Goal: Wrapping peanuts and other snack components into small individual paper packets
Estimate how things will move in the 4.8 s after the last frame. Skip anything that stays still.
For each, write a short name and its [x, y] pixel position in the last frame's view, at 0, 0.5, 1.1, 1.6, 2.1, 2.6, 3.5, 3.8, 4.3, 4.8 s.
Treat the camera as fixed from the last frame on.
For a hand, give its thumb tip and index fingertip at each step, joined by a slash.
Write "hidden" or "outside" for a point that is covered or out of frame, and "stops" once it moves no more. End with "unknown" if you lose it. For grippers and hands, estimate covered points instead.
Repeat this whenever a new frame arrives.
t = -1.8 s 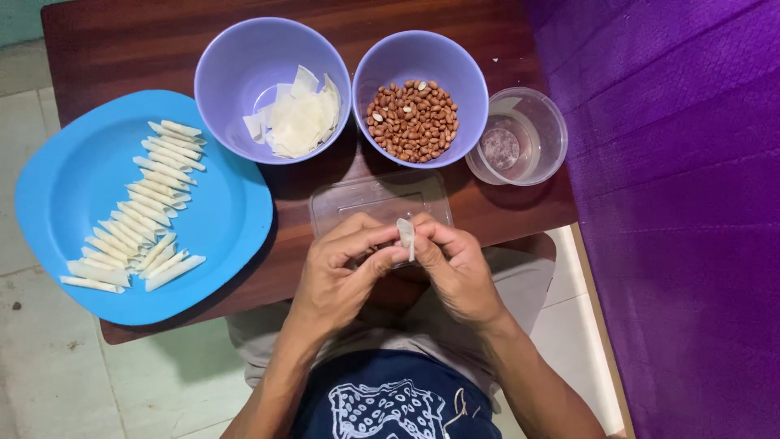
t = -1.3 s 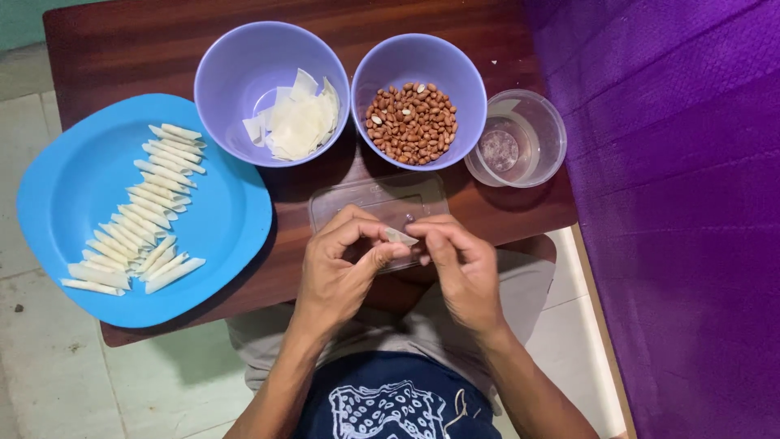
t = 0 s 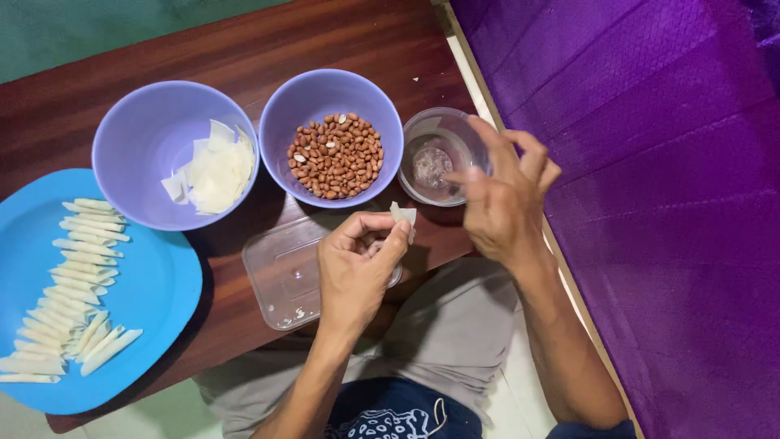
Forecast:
rolled white paper packet: [402, 221] [401, 233] [398, 249] [396, 244] [401, 252] [391, 254] [364, 275] [293, 300] [118, 338] [119, 337]
left hand: [403, 232]/[398, 227] [403, 238]/[396, 238] [404, 258]/[398, 251] [395, 252]/[391, 247] [405, 257]/[400, 252] [398, 264]/[388, 254] [362, 282]/[362, 282] [292, 306]/[290, 298] [67, 370]/[50, 363] [98, 360]/[97, 359]
right hand: [471, 168]/[449, 181] [449, 271]/[418, 244] [435, 259]/[408, 239] [438, 264]/[410, 249] [428, 263]/[408, 244] [416, 273]/[399, 258] [372, 291]/[369, 276] [296, 308]/[295, 301] [130, 332]/[109, 338] [130, 325]/[110, 330]

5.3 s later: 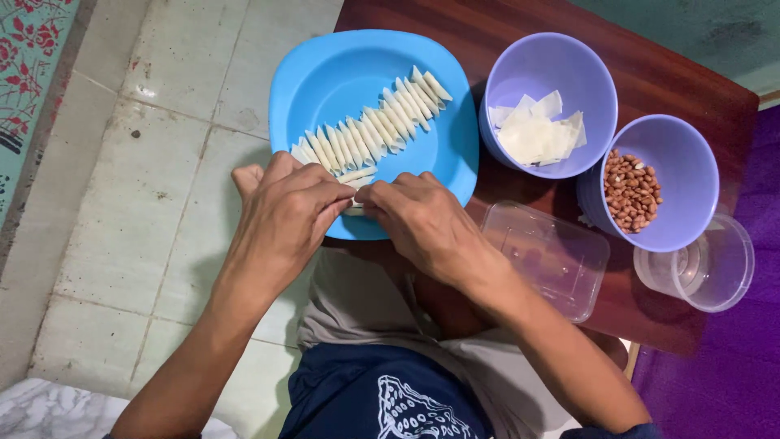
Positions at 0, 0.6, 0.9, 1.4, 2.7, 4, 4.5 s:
rolled white paper packet: [356, 205] [358, 202] [375, 205] [347, 209] stops
left hand: [348, 203]/[353, 202] [345, 203]/[349, 201] [379, 211]/[382, 199] [585, 276]/[598, 257] [594, 221]/[636, 209] [610, 216]/[644, 195] [610, 213]/[648, 196]
right hand: [374, 212]/[370, 212] [373, 209]/[366, 196] [419, 218]/[416, 193] [630, 269]/[638, 247] [618, 220]/[618, 219] [628, 190]/[618, 178] [619, 194]/[614, 195]

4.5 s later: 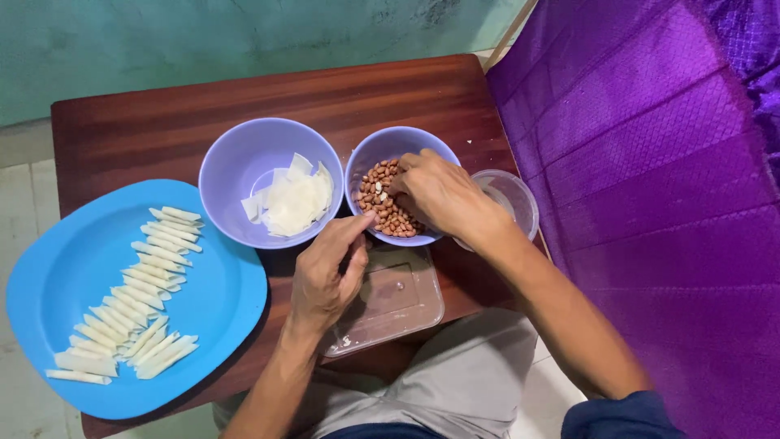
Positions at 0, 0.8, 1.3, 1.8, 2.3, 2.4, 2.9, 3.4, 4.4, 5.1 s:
square white paper wrapper: hidden hidden hidden hidden [314, 185] [358, 214] [424, 189] [416, 188] [415, 200] [411, 206]
left hand: [361, 240]/[373, 214] [352, 254]/[357, 230] [282, 209]/[292, 195] [274, 198]/[281, 194] [302, 185]/[303, 183] [339, 201]/[342, 196] [422, 176]/[428, 176] [407, 179]/[410, 152] [411, 188]/[420, 191] [410, 190]/[399, 210]
right hand: [400, 198]/[400, 200] [399, 208]/[383, 192] [342, 216]/[325, 200] [370, 216]/[350, 197] [381, 210]/[369, 183] [376, 219]/[380, 169] [435, 175]/[440, 155] [425, 197]/[425, 185] [422, 178]/[416, 183] [430, 191]/[424, 213]

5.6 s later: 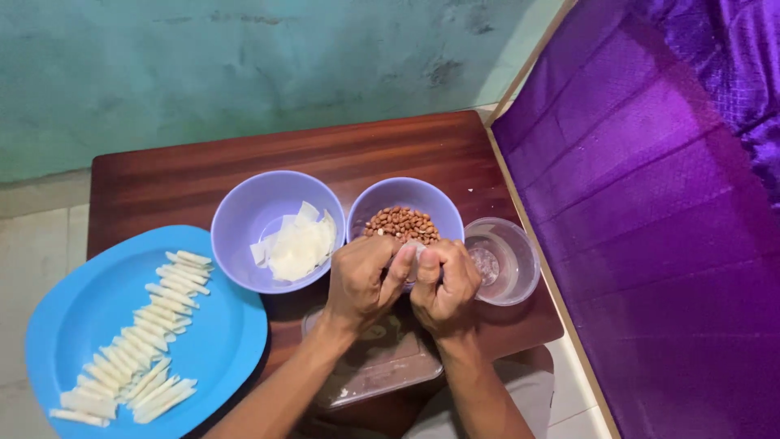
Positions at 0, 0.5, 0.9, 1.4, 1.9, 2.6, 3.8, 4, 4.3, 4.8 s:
square white paper wrapper: [414, 255] [411, 265] [411, 259] [412, 270] [415, 275] [410, 277] [408, 277] [408, 275] [416, 269] [425, 275]
left hand: [414, 253]/[397, 272] [405, 255]/[392, 276] [411, 254]/[392, 269] [406, 256]/[390, 277] [415, 260]/[390, 283] [403, 259]/[387, 283] [399, 264]/[387, 296] [400, 265]/[388, 297] [419, 291]/[400, 288] [419, 286]/[399, 298]
right hand: [425, 248]/[421, 265] [430, 260]/[423, 269] [427, 261]/[422, 267] [429, 265]/[426, 277] [430, 270]/[424, 284] [435, 264]/[426, 285] [433, 297]/[415, 287] [427, 283]/[417, 286] [446, 281]/[432, 284] [436, 287]/[425, 287]

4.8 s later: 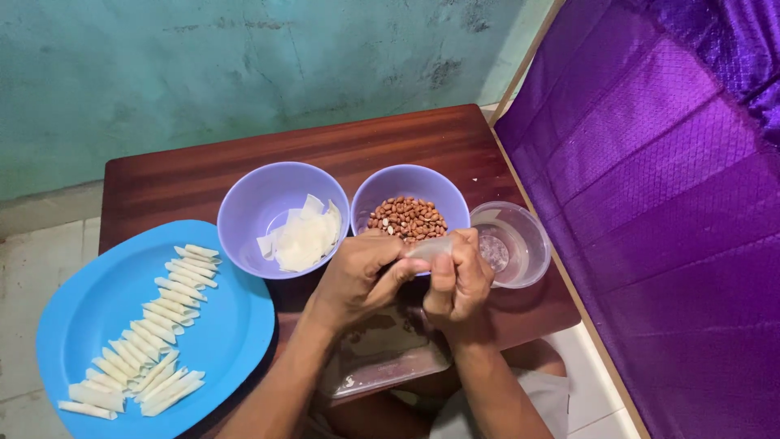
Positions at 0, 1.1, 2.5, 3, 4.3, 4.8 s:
square white paper wrapper: [429, 250] [419, 263] [423, 253] [424, 254] [374, 325] [377, 324]
left hand: [423, 261]/[404, 276] [412, 252]/[405, 267] [411, 246]/[407, 265] [415, 248]/[400, 278] [360, 349]/[359, 323] [363, 357]/[364, 327]
right hand: [440, 259]/[430, 265] [445, 260]/[431, 273] [450, 249]/[436, 257] [454, 251]/[434, 262] [390, 335]/[385, 324] [404, 321]/[398, 313]

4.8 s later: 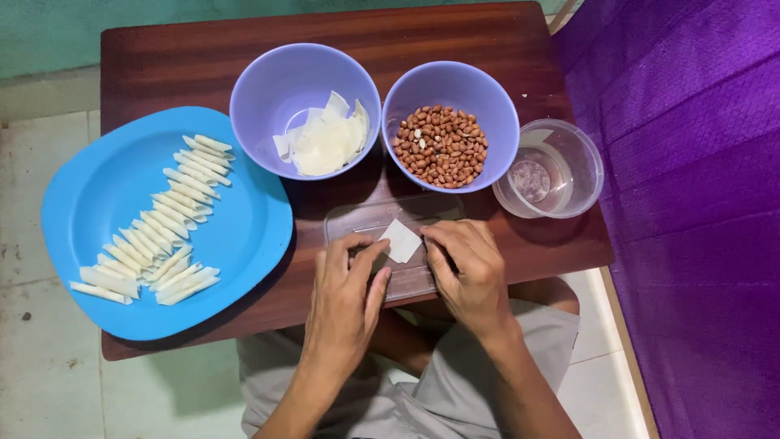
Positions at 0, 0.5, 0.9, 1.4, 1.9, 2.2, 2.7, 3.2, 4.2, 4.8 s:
left hand: [384, 272]/[387, 242] [387, 268]/[385, 240] [419, 287]/[431, 266] [653, 380]/[661, 300] outside/[628, 303] outside/[558, 342] outside/[526, 365] [410, 118]/[439, 103] [398, 129]/[424, 106] [375, 114]/[408, 84]
right hand: [430, 240]/[425, 230] [433, 239]/[427, 230] [494, 264]/[483, 250] [621, 356]/[616, 300] [584, 348]/[585, 286] [564, 434]/[562, 330] [599, 319]/[587, 234] [451, 161]/[440, 143] [423, 169]/[421, 143] [418, 157]/[410, 149]

